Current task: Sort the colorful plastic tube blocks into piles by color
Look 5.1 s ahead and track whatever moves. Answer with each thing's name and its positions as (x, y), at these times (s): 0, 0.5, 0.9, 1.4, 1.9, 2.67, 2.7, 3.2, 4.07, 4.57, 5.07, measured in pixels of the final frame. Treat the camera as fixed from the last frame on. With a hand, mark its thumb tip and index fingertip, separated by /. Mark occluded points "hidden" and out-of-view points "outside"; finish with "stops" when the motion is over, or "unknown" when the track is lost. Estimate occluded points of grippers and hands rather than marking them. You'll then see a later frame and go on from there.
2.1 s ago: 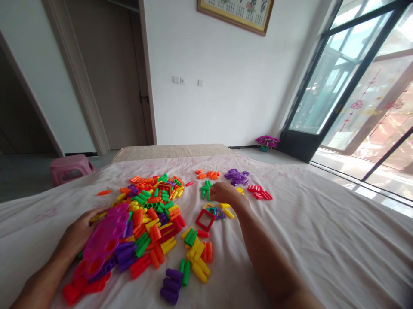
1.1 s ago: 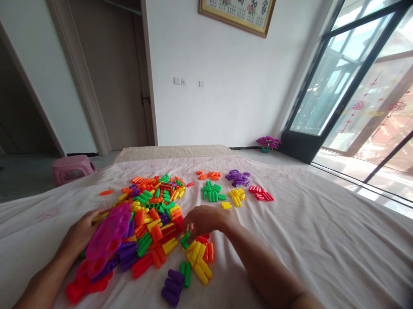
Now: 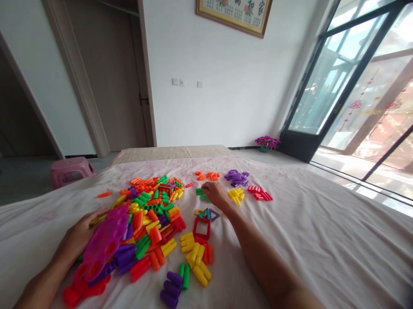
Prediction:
green tube block: (201, 191) (198, 197) (197, 200) (195, 202) hidden hidden hidden (191, 202) stops
yellow triple tube block: (187, 242) (187, 242) (187, 242) (187, 242) (187, 242) (187, 214) (188, 210) (214, 186) hidden hidden hidden
yellow tube block: (199, 253) (199, 253) (199, 253) (199, 253) (199, 253) (199, 253) (199, 253) (199, 253) (199, 253) (190, 248) (224, 205)
right hand: (205, 191)/(202, 190) (202, 199)/(199, 198) (200, 203)/(195, 199) (201, 205)/(194, 200) (189, 214)/(189, 211) (190, 221)/(189, 216) (191, 216)/(190, 213) (218, 185)/(216, 186) (199, 248)/(188, 237) (193, 258)/(186, 250) (220, 194)/(221, 195)

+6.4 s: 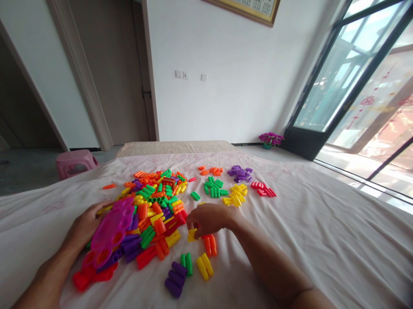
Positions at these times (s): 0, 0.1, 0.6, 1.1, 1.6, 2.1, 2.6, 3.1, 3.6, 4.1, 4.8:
yellow tube block: (192, 233) (195, 220) (219, 203) stops
yellow double tube block: (205, 266) (205, 266) (205, 266) (205, 266) (205, 269) (200, 257) (189, 232) (203, 182) (237, 181) hidden hidden
orange double tube block: (210, 245) (210, 245) (210, 245) (210, 245) (210, 245) (210, 245) (210, 245) (210, 245) (210, 245) (192, 227) (193, 208)
magenta plastic plate: (114, 228) (114, 228) (114, 228) (114, 228) (114, 228) (114, 228) (114, 228) (114, 228) (114, 228) (102, 224) (106, 221)
red square frame tile: (206, 223) (206, 223) (206, 223) hidden hidden hidden hidden (207, 221) (196, 210) stops
right hand: (196, 239)/(192, 232) (198, 223)/(193, 217) (227, 193)/(223, 191) (204, 249)/(192, 236) (202, 268)/(187, 249) (198, 260)/(185, 243) (190, 238)/(185, 226) (204, 182)/(204, 180) (241, 176)/(239, 178) (195, 229)/(187, 221) (189, 209)/(191, 203)

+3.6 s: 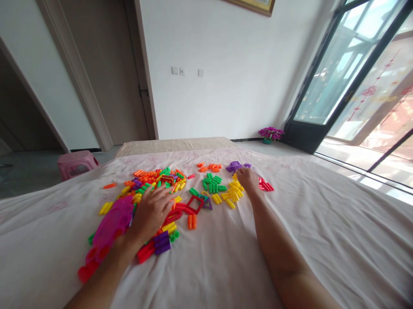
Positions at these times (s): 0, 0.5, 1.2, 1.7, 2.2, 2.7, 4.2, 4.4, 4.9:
orange double tube block: (192, 221) (190, 222) (191, 204) (211, 166) (214, 167) hidden hidden hidden hidden
magenta plastic plate: (114, 224) (105, 221) (108, 219) stops
small red-orange tube piece: (191, 176) (191, 176) (191, 176) (191, 176) (189, 176) (213, 166) hidden hidden hidden
red tube block: (182, 208) (182, 208) (182, 208) (182, 208) (182, 208) (182, 208) (181, 208) (182, 204) (247, 171)
left hand: (171, 202)/(177, 197) (106, 201)/(110, 199) (109, 201)/(111, 201) stops
right hand: (239, 172)/(237, 173) (193, 224)/(186, 216) (188, 205)/(189, 200) (212, 169)/(212, 163) (195, 181)/(190, 179) (215, 168)/(213, 166) (181, 213)/(178, 209) (181, 206)/(179, 203) (247, 172)/(246, 167)

